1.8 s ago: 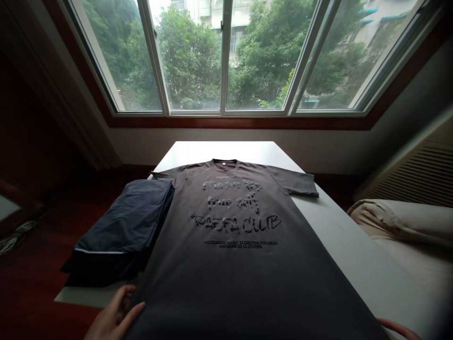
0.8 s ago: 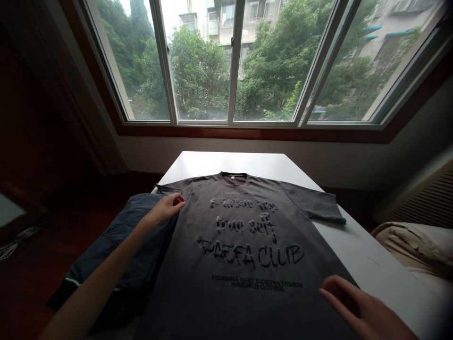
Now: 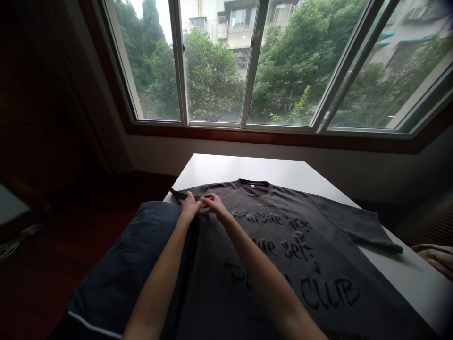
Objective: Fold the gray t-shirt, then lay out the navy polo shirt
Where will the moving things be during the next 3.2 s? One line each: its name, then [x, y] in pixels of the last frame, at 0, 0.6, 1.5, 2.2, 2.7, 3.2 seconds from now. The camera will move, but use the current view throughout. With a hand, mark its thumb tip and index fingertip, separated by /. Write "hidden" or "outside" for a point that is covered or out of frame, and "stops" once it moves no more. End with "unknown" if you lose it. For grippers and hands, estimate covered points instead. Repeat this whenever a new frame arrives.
left hand: [199, 203]/[195, 197] [211, 208]/[208, 202] [215, 220]/[219, 207] [205, 214]/[203, 213] [218, 218]/[218, 191] [200, 214]/[196, 194]
right hand: [200, 201]/[203, 201] [212, 195]/[213, 195] [234, 195]/[237, 184] [226, 198]/[231, 188] [225, 188]/[226, 177] [202, 193]/[203, 182]

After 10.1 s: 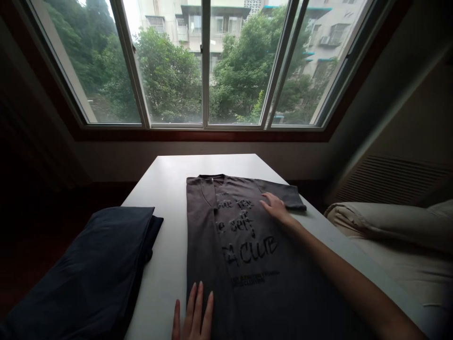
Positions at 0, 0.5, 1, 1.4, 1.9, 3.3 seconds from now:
gray t-shirt: [244, 255] [248, 252] [255, 243] [257, 236] [249, 240] [254, 247]
left hand: [215, 326]/[209, 291] [249, 249]/[252, 246] [292, 216]/[293, 209] [274, 201]/[275, 198] [258, 198]/[246, 194] [276, 190]/[271, 186]
right hand: [262, 202]/[262, 196] [298, 206]/[305, 205] [304, 207]/[307, 201] [294, 196]/[291, 186] [267, 208]/[260, 200] unknown

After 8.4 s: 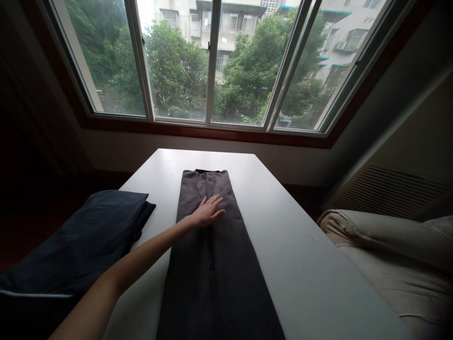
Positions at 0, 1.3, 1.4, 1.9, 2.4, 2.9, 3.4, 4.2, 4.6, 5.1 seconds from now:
gray t-shirt: [211, 250] [211, 282] [211, 296] [210, 330] outside [210, 247] [211, 249] [212, 248] [216, 235] [272, 161]
left hand: [224, 213]/[223, 200] outside outside unknown

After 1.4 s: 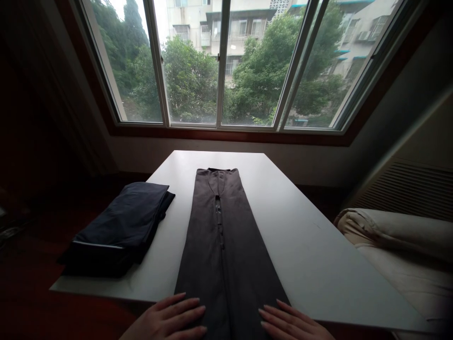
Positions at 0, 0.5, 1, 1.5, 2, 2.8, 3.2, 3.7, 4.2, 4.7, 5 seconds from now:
gray t-shirt: [223, 247] [223, 255] [223, 268] [222, 223] [222, 230] [223, 230] [227, 217] [276, 155] [299, 191] [316, 213] [329, 227]

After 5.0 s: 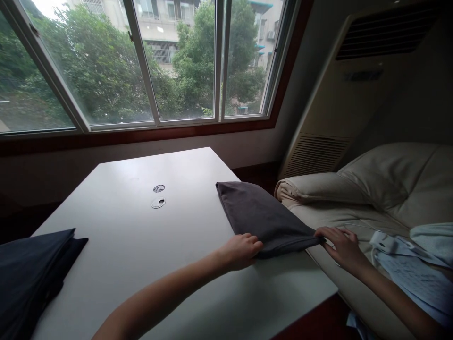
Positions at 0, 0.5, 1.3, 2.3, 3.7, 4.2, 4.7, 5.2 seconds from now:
left hand: [256, 263]/[259, 255] [268, 272]/[262, 261] [219, 191]/[222, 190] [216, 188]/[221, 188] [209, 200]/[213, 193] [213, 192]/[213, 193] [211, 192]/[214, 191] [209, 192]/[212, 190]
right hand: [326, 243]/[316, 239] [328, 258]/[310, 242] [264, 272]/[252, 261] [257, 275]/[250, 270] [251, 270]/[248, 261] [253, 271]/[250, 264] [253, 271]/[250, 265] [255, 272]/[246, 266]

